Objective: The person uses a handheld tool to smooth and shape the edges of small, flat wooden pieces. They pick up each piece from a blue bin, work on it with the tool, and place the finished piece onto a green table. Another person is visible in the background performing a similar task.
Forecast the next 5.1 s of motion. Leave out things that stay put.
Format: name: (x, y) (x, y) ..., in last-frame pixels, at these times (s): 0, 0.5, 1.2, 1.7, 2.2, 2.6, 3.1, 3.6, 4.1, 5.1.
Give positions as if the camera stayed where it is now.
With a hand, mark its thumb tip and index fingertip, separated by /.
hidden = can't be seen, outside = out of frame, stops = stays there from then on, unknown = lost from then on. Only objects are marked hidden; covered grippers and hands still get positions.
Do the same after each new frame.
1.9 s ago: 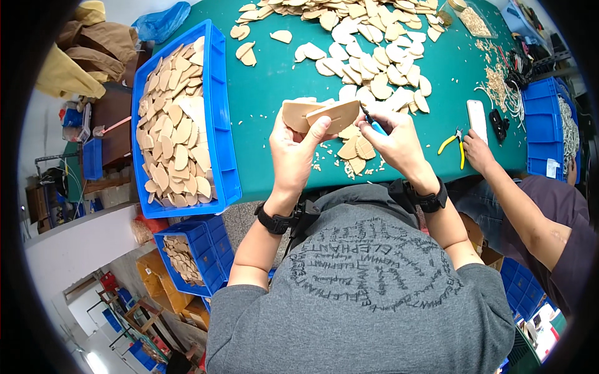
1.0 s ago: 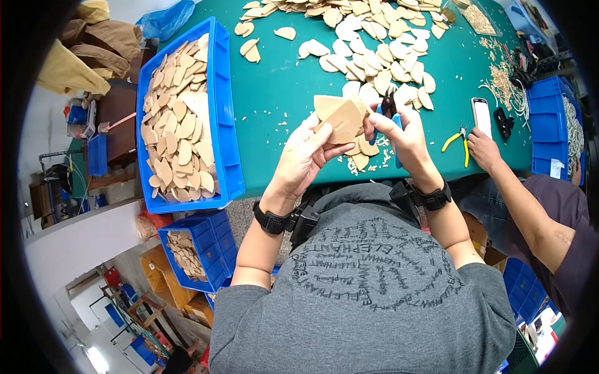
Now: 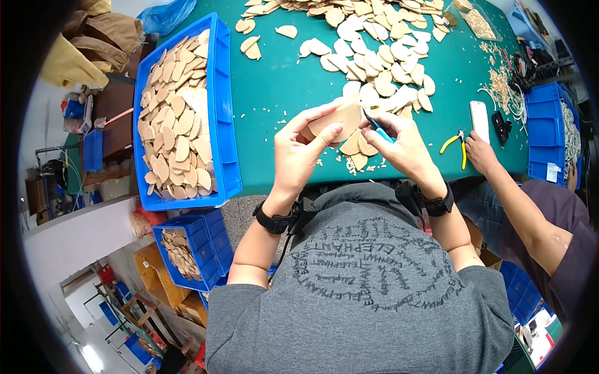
blue-handled cutters: (378, 129) (379, 125) (372, 110) (306, 126) (374, 141) (411, 138) (432, 120) (420, 97) (424, 109) (396, 115)
bunch of half-round wooden pieces: (336, 122) (339, 121) (333, 128) (231, 149) hidden hidden hidden hidden hidden hidden
bunch of half-round wooden pieces: hidden hidden hidden hidden hidden hidden (385, 90) (381, 107) (381, 108) (357, 124)
left hand: (340, 127)/(333, 105) (342, 127)/(337, 106) (331, 128)/(330, 108) (229, 151)/(223, 138) (160, 166)/(147, 172) (356, 85)/(344, 71) (395, 91)/(390, 90) (371, 118)/(363, 104) (361, 109)/(362, 102) (357, 129)/(354, 100)
right hand: (364, 131)/(366, 127) (364, 127)/(363, 122) (358, 106)/(352, 102) (293, 116)/(294, 128) (363, 131)/(363, 132) (399, 133)/(400, 132) (419, 114)/(420, 110) (398, 104)/(403, 97) (402, 105)/(406, 97) (374, 122)/(379, 109)

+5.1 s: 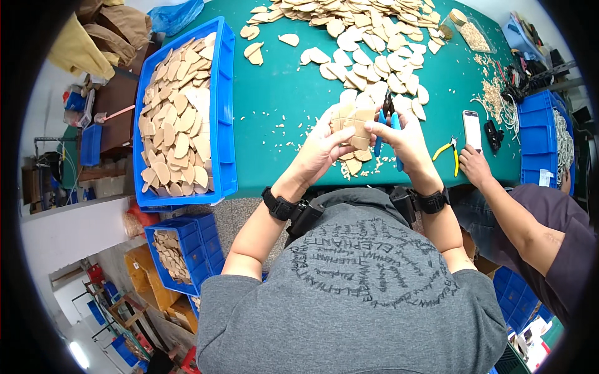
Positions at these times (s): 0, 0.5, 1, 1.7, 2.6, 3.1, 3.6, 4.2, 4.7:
blue-handled cutters: (389, 118) (387, 123) (384, 131) (382, 129) (380, 125) (383, 127) (384, 126) (381, 129) (378, 125)
bunch of half-round wooden pieces: (353, 125) (358, 116) (334, 123) (343, 125) (343, 118) (340, 120) (346, 127) (344, 130) (252, 111)
left hand: (353, 129)/(350, 104) (362, 138)/(365, 109) (340, 124)/(335, 111) (350, 125)/(345, 109) (349, 119)/(345, 103) (347, 120)/(342, 106) (354, 127)/(347, 115) (353, 131)/(346, 117) (240, 107)/(244, 100)
right hand: (368, 123)/(374, 113) (363, 125)/(369, 111) (365, 133)/(362, 123) (369, 133)/(365, 126) (367, 127)/(365, 127) (370, 131)/(369, 128) (374, 135)/(370, 120) (370, 136)/(366, 124) (363, 127)/(360, 127)

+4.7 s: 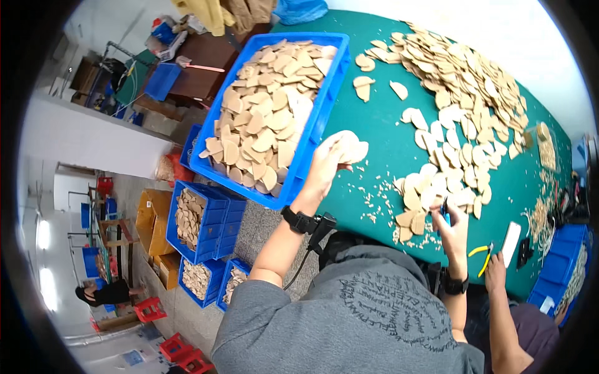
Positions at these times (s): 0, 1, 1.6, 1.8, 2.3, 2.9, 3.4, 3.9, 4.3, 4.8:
blue-handled cutters: (446, 214) (468, 246) (468, 200) (468, 208) (462, 213) (452, 225) (456, 226) (456, 224) (454, 223) (448, 206)
bunch of half-round wooden pieces: hidden (422, 142) (443, 196) (442, 197) (435, 196) (425, 201) (430, 207) (430, 206) (428, 204) (410, 195)
left hand: (342, 140)/(346, 134) (427, 144)/(416, 128) (434, 203)/(434, 193) (434, 195)/(433, 184) (431, 191)/(439, 193) (432, 213)/(430, 188) (436, 222)/(436, 198) (436, 219)/(437, 196) (435, 217)/(436, 195) (418, 207)/(415, 188)
right hand: (434, 211)/(431, 209) (459, 242)/(459, 239) (458, 195)/(458, 192) (459, 202)/(459, 199) (450, 204)/(452, 199) (441, 220)/(439, 215) (445, 227)/(443, 218) (448, 225)/(445, 214) (445, 224)/(444, 215) (440, 205)/(434, 203)

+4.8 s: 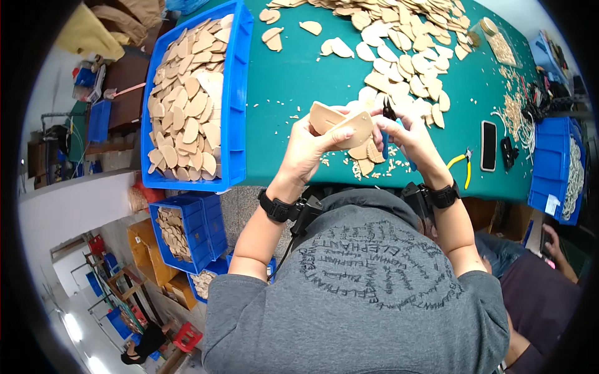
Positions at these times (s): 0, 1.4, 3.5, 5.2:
blue-handled cutters: (391, 122) (312, 125) (436, 124) (372, 123)
bunch of half-round wooden pieces: (342, 124) (265, 133) hidden hidden
bunch of half-round wooden pieces: hidden hidden (367, 74) (318, 109)
left hand: (353, 134)/(346, 115) (266, 131)/(269, 117) (365, 71)/(359, 68) (323, 110)/(304, 96)
right hand: (379, 123)/(374, 123) (299, 133)/(299, 124) (423, 120)/(423, 115) (358, 122)/(358, 113)

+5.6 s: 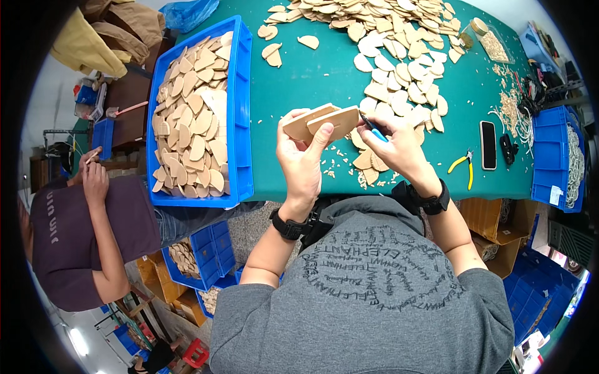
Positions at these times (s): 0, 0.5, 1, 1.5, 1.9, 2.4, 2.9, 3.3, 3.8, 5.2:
blue-handled cutters: (375, 132) (374, 131) (373, 135) (373, 132) (375, 131) (374, 128) (369, 126) (366, 124) (389, 127) (402, 123)
bunch of half-round wooden pieces: (323, 123) (323, 124) (329, 124) (329, 127) (333, 128) (331, 127) (328, 125) (326, 125) (229, 118) hidden
left hand: (329, 125)/(306, 111) (330, 125)/(308, 111) (323, 126)/(321, 106) (323, 132)/(318, 110) (328, 134)/(316, 111) (327, 134)/(314, 111) (324, 133)/(310, 109) (322, 132)/(307, 109) (221, 123)/(216, 114) (345, 108)/(342, 103)
right hand: (360, 132)/(359, 124) (359, 131)/(359, 128) (362, 137)/(357, 131) (362, 136)/(358, 127) (361, 132)/(358, 123) (358, 130)/(357, 124) (355, 127)/(353, 118) (352, 125)/(351, 119) (369, 122)/(367, 123) (387, 121)/(385, 120)

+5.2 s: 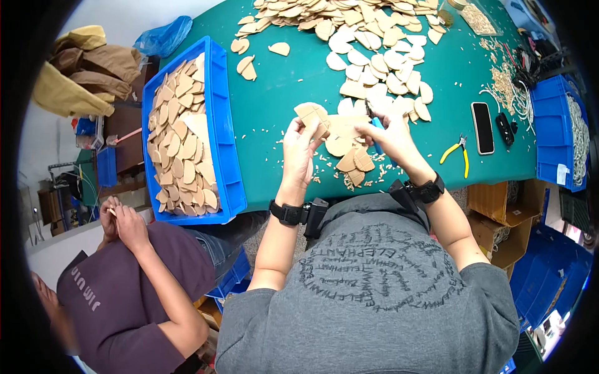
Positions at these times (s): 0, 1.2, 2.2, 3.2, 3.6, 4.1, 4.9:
blue-handled cutters: (375, 122) (359, 145) (353, 151) (335, 147) (336, 148) (343, 147) (347, 149)
bunch of half-round wooden pieces: (313, 119) (304, 143) (312, 150) (294, 157) (300, 155) (305, 154) (310, 156)
left hand: (313, 117)/(312, 110) (301, 144)/(303, 132) (309, 147)/(310, 145) (289, 154)/(292, 155) (297, 152)/(298, 154) (301, 149)/(303, 151) (306, 151)/(308, 153)
right hand: (358, 123)/(358, 121) (343, 141)/(341, 137) (336, 152)/(342, 149) (322, 152)/(327, 152) (322, 153)/(326, 150) (328, 151)/(331, 147) (336, 153)/(336, 146)

